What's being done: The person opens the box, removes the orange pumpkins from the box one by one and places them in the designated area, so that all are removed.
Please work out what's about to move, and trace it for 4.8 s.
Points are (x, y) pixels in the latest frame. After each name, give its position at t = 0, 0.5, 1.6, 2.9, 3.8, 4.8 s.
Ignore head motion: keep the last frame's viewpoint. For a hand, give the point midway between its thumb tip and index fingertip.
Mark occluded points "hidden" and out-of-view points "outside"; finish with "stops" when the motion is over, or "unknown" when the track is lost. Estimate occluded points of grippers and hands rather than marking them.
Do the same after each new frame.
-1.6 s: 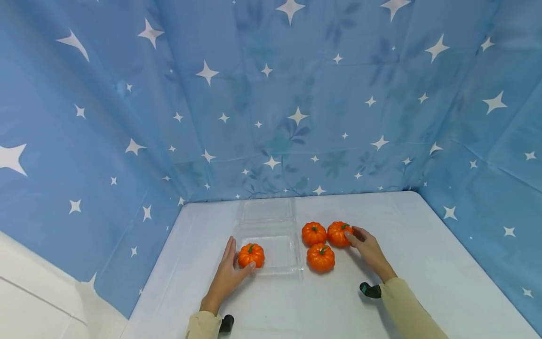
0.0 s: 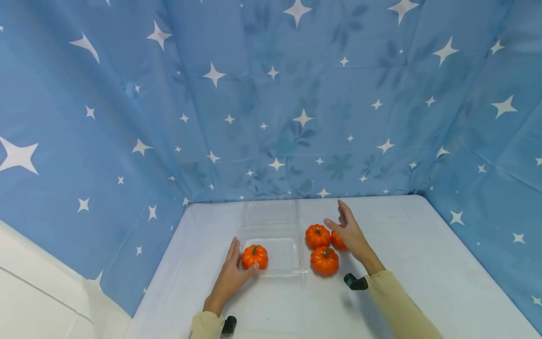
small orange pumpkin: (255, 257) (255, 257) (255, 257) (255, 257) (257, 248) (269, 241)
right hand: (337, 210) (309, 218) (273, 238) (259, 257) (263, 247) (274, 239)

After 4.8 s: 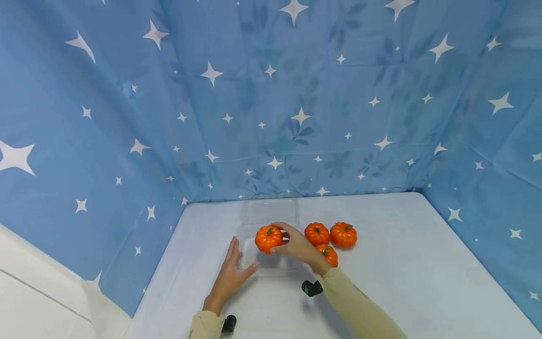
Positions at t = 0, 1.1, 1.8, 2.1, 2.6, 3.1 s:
small orange pumpkin: (268, 239) (312, 233) (337, 237) (342, 238) (348, 249) (353, 256)
right hand: (273, 237) (319, 231) (344, 236) (349, 239) (356, 248) (361, 256)

